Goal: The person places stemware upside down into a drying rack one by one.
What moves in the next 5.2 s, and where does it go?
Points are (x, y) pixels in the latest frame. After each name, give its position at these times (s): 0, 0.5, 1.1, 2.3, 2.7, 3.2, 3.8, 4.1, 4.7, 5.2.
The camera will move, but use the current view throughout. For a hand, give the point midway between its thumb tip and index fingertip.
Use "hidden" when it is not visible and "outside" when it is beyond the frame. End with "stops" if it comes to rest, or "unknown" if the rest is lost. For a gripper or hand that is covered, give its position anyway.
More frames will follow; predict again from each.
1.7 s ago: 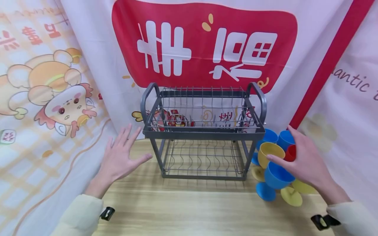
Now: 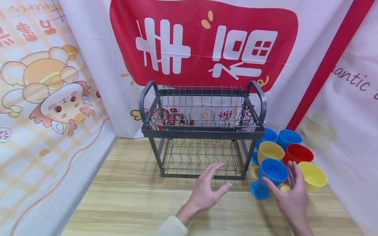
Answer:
blue plastic goblet: (270, 176) (270, 177) (269, 179) (232, 176) (218, 179) (210, 182) (210, 172) (214, 171) (212, 176) (215, 179)
left hand: (225, 172) (242, 175) (249, 177) (212, 170) (203, 173) (199, 177) (195, 170) (197, 172) (210, 180) (213, 182)
right hand: (277, 167) (270, 173) (267, 175) (225, 174) (210, 179) (203, 182) (213, 177) (214, 178) (214, 172) (212, 175)

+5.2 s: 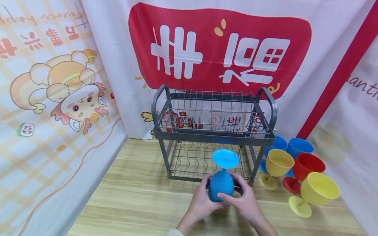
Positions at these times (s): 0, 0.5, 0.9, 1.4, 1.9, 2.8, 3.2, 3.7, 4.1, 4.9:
blue plastic goblet: (222, 183) (223, 183) (227, 184) (233, 185) (264, 186) (306, 147) (309, 130) (277, 110) (262, 104) (255, 97)
left hand: (220, 186) (220, 186) (179, 158) (152, 115) stops
right hand: (219, 179) (219, 180) (224, 179) (230, 180) (261, 182) (300, 145) (301, 130) (272, 111) (259, 104) (252, 97)

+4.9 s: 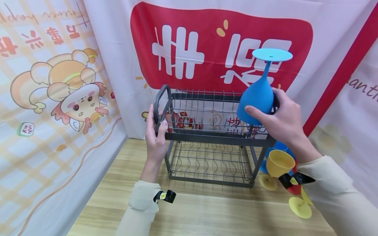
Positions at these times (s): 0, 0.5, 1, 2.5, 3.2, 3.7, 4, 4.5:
blue plastic goblet: (258, 98) (252, 93) (247, 101) stops
right hand: (255, 97) (249, 93) (245, 101) (258, 92) (297, 122) (311, 143) (316, 157) (325, 179)

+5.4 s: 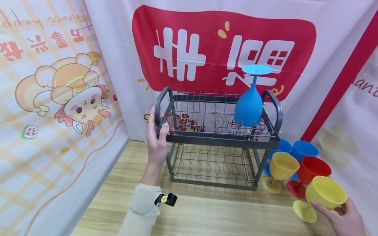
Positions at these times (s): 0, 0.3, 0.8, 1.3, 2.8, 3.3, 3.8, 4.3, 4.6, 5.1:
light yellow plastic goblet: (322, 195) (321, 194) (306, 191) (284, 185) (243, 176) (226, 175) (220, 176) (218, 174) (219, 172) (224, 183)
left hand: (158, 115) (158, 115) (158, 115) (158, 115) (153, 137) (198, 161) (211, 168) (209, 167) (207, 166) (216, 184)
right hand: (322, 197) (319, 194) (302, 187) (280, 184) (234, 174) (218, 174) (211, 176) (215, 176) (220, 184) (225, 183)

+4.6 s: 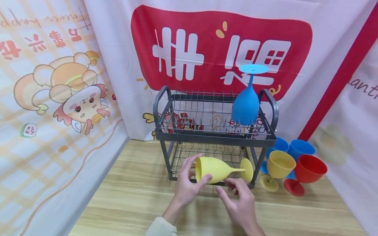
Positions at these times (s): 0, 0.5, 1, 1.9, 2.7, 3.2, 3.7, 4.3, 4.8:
light yellow plastic goblet: (217, 170) (222, 181) (218, 184) (224, 187) (246, 186) (287, 181) (311, 145) (290, 110) (261, 106)
left hand: (205, 165) (213, 182) (216, 187) (152, 136) (157, 111) stops
right hand: (217, 182) (222, 181) (215, 182) (219, 185) (241, 183) (283, 179) (306, 144) (283, 111) (255, 105)

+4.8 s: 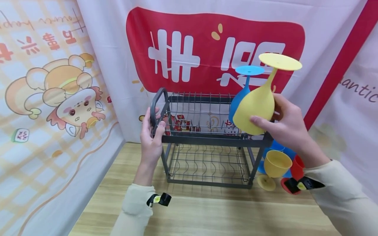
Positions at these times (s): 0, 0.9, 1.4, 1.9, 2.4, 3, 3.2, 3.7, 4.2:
light yellow plastic goblet: (258, 107) (228, 98) (216, 94) (213, 101) (213, 103) stops
right hand: (252, 105) (223, 97) (212, 95) (210, 103) (209, 107) (209, 109) (209, 109) (216, 102) (250, 119)

